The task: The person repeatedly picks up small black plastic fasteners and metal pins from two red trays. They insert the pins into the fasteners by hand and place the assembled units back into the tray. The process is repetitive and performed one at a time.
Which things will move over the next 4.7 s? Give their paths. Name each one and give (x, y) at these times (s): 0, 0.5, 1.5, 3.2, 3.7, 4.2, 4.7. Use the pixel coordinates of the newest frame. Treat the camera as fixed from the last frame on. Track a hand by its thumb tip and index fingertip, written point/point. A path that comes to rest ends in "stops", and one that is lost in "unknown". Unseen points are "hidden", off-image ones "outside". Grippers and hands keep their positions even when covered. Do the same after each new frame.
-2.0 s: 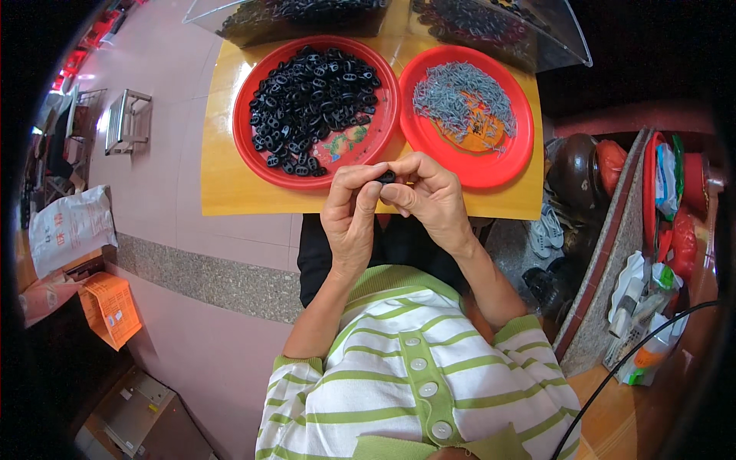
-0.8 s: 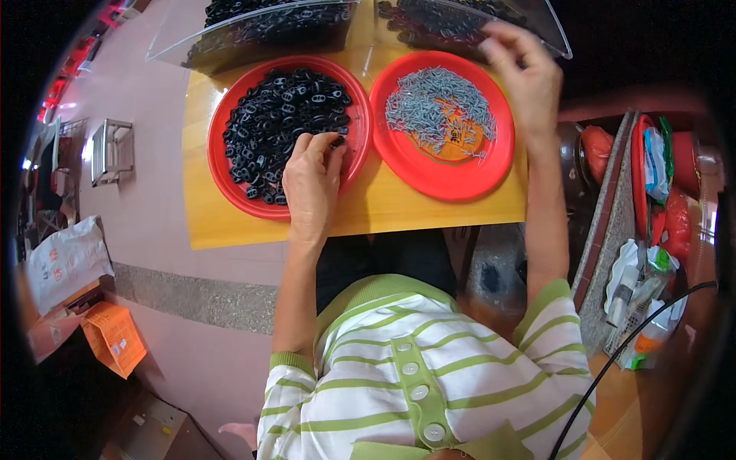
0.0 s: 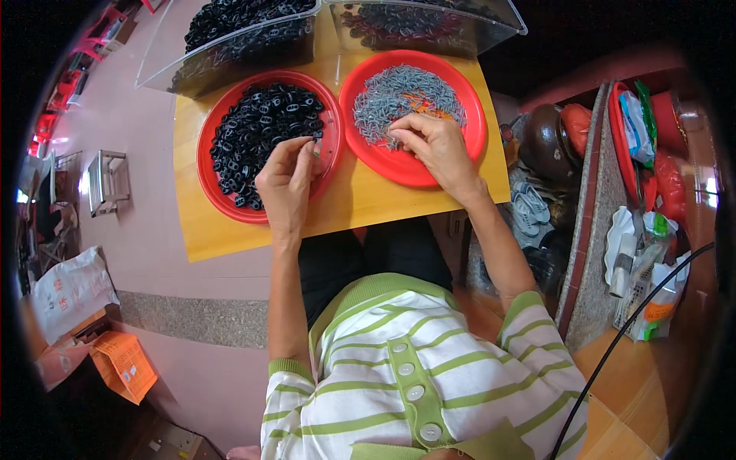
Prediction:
black plastic fastener: (314, 141) (319, 170) (335, 189) (325, 195) (293, 204) (298, 204) (301, 204)
small metal pin: (389, 132) (393, 137) (343, 188) (330, 193) hidden hidden hidden
black plastic fastener: hidden hidden hidden hidden hidden (277, 159) (299, 165)
left hand: (311, 146)/(313, 143) (315, 174)/(313, 162) (329, 192)/(324, 173) (324, 200)/(328, 193) (290, 210)/(293, 203) (294, 209)/(300, 202) (296, 209)/(301, 201)
right hand: (396, 137)/(398, 133) (402, 141)/(406, 138) (359, 189)/(363, 183) (340, 194)/(334, 191) (288, 160)/(286, 152) (282, 158)/(280, 150) (308, 164)/(301, 160)

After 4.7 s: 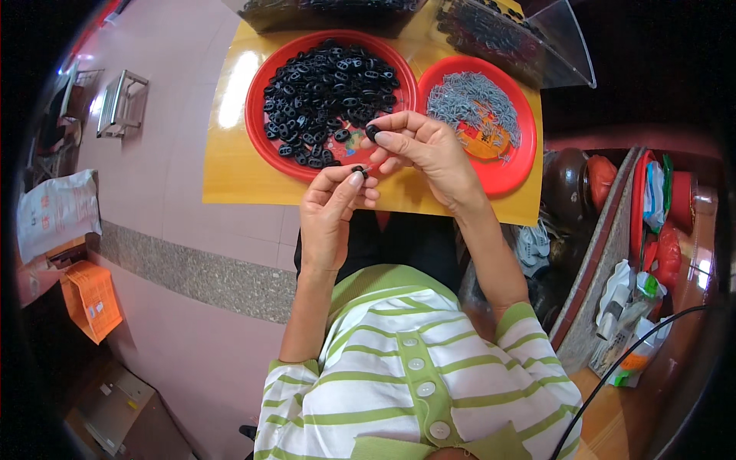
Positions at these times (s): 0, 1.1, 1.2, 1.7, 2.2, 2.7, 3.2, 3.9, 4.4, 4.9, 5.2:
black plastic fastener: (360, 171) (371, 166) (372, 166) (372, 167) (374, 167) (383, 161) (389, 162) (396, 174) (400, 159) hidden hidden
black plastic fastener: (373, 132) (393, 155) (393, 157) (386, 161) (383, 163) (388, 161) (390, 161) (397, 174) (402, 158) hidden hidden
left hand: (354, 176)/(359, 168) (367, 171)/(370, 163) (368, 171)/(370, 165) (370, 172)/(373, 166) (373, 173)/(377, 165) (370, 164)/(379, 163) (368, 164)/(381, 150) (382, 180)/(384, 167) (382, 162)/(382, 147) (379, 125)/(376, 114) (378, 125)/(372, 116)
right hand: (386, 134)/(374, 128) (404, 163)/(398, 147) (406, 161)/(398, 147) (402, 165)/(394, 152) (397, 169)/(391, 160) (395, 175)/(394, 153) (393, 178)/(399, 151) (397, 189)/(400, 170) (413, 162)/(410, 148) (575, 51)/(587, 35) (478, 131)/(478, 127)

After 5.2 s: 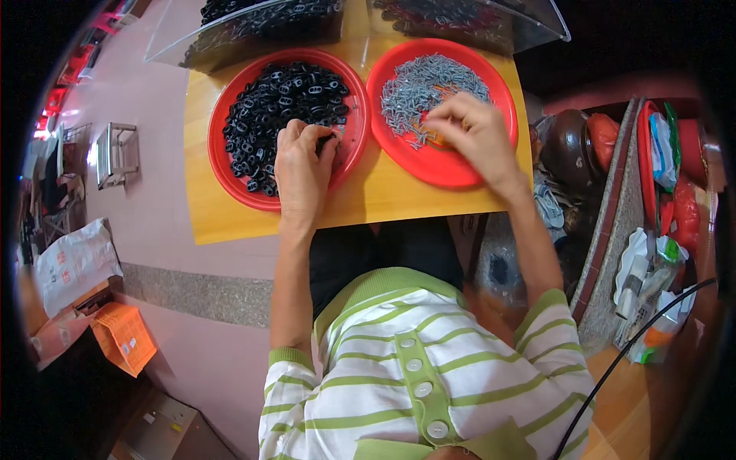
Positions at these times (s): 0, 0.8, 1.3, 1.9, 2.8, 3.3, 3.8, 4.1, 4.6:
black plastic fastener: (328, 138) (346, 178) (379, 197) (380, 195) (369, 198) (376, 199) (367, 193) stops
small metal pin: hidden hidden hidden hidden (425, 130) (428, 134) (370, 186) stops
left hand: (334, 139)/(326, 132) (337, 178)/(340, 173) (367, 192)/(375, 187) (378, 199)/(379, 187) (370, 203)/(371, 193) (371, 202)/(379, 194) (358, 195)/(369, 187) stops
right hand: (440, 120)/(440, 115) (435, 146)/(438, 140) (440, 150)/(444, 146) (419, 142)/(421, 138) (434, 136)/(437, 129) (439, 140)/(434, 135) (382, 185)/(378, 179) stops

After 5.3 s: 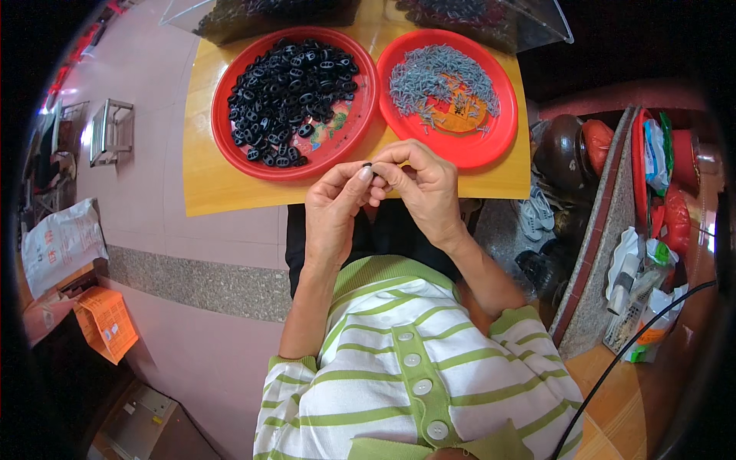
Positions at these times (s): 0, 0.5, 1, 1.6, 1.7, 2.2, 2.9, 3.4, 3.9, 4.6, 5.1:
black plastic fastener: (368, 167) (362, 160) (355, 163) (311, 162) (312, 164) (315, 166) (311, 157) (326, 153) (322, 151) (329, 150) (331, 149)
black plastic fastener: hidden hidden hidden hidden hidden (308, 134) (318, 130) (335, 138) (346, 132) stops
left hand: (364, 170)/(373, 166) (356, 165)/(365, 155) (350, 170)/(354, 155) (309, 169)/(312, 158) (309, 170)/(312, 159) (310, 172)/(316, 161) (307, 162)/(313, 150) (321, 160)/(326, 148) (320, 155)/(326, 147) (325, 155)/(328, 148) (326, 154)/(330, 147)
right hand: (383, 163)/(384, 163) (382, 162)/(381, 151) (368, 161)/(372, 157) (332, 123)/(335, 115) (328, 121)/(331, 111) (313, 134)/(312, 125) (335, 135)/(329, 124) (348, 135)/(342, 128) (357, 137)/(352, 127) (359, 139)/(356, 130) (354, 144)/(345, 127)

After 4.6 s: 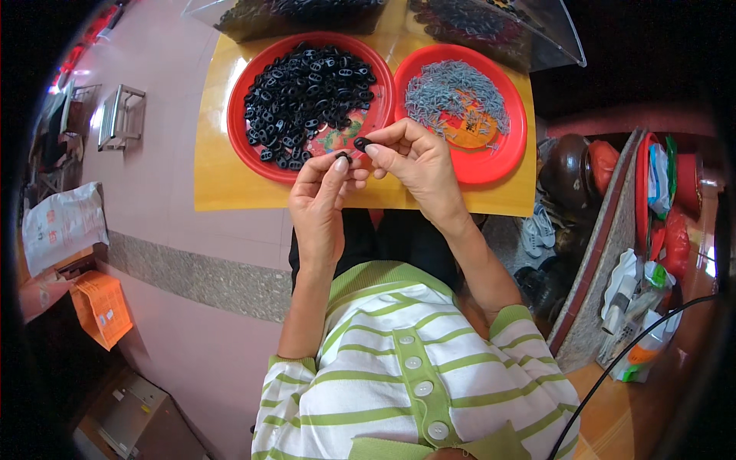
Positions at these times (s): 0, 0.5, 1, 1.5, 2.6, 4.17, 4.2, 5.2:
black plastic fastener: (343, 158) (345, 157) (348, 156) (350, 162) (380, 166) hidden hidden hidden
black plastic fastener: (362, 144) (357, 145) (356, 149) (355, 161) (381, 165) hidden hidden hidden
black plastic fastener: hidden hidden hidden hidden hidden (308, 135) (307, 136) (386, 169)
left hand: (338, 163)/(342, 155) (340, 162)/(344, 155) (345, 163)/(351, 155) (339, 168)/(350, 167) (369, 171)/(376, 152) (311, 138)/(304, 129) (311, 138)/(304, 128) (382, 175)/(383, 163)
right hand: (373, 150)/(370, 141) (368, 155)/(361, 137) (367, 160)/(360, 141) (362, 171)/(358, 153) (381, 182)/(381, 160) (537, 20)/(545, 3) (538, 21)/(551, 1) (461, 141)/(465, 135)

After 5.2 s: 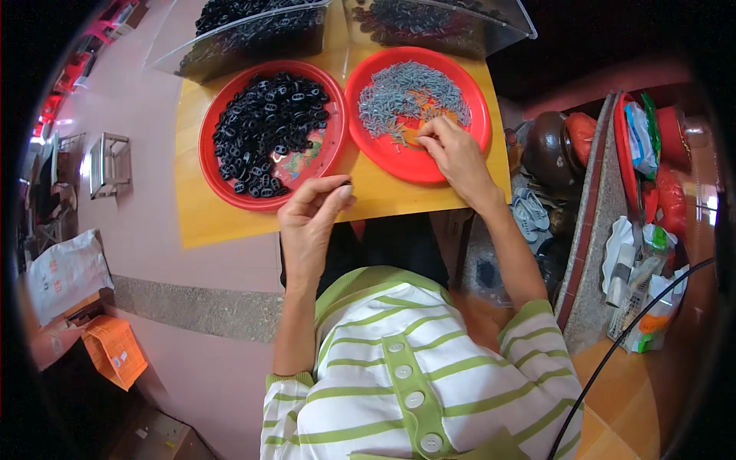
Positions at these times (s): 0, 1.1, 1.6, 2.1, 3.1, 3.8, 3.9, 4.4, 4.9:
black plastic fastener: (347, 183) (354, 171) (330, 181) (324, 187) (311, 193) (282, 202) (282, 203) (277, 204) (285, 186)
small metal pin: (417, 138) (355, 166) (336, 171) (329, 184) (315, 192) hidden hidden hidden hidden
black plastic fastener: hidden hidden hidden hidden hidden (266, 168) (265, 167) (273, 169) (301, 175)
left hand: (344, 189)/(344, 177) (344, 174)/(352, 166) (319, 181)/(333, 174) (314, 190)/(327, 184) (304, 197)/(315, 192) (275, 205)/(285, 199) (275, 207)/(285, 201) (270, 209)/(279, 200) (281, 191)/(287, 179)
right hand: (421, 140)/(425, 134) (367, 167)/(364, 160) (348, 172)/(346, 165) (342, 185)/(336, 176) (323, 191)/(321, 183) (276, 165)/(271, 159) (275, 166)/(271, 160) (282, 171)/(275, 164) (310, 176)/(299, 164)

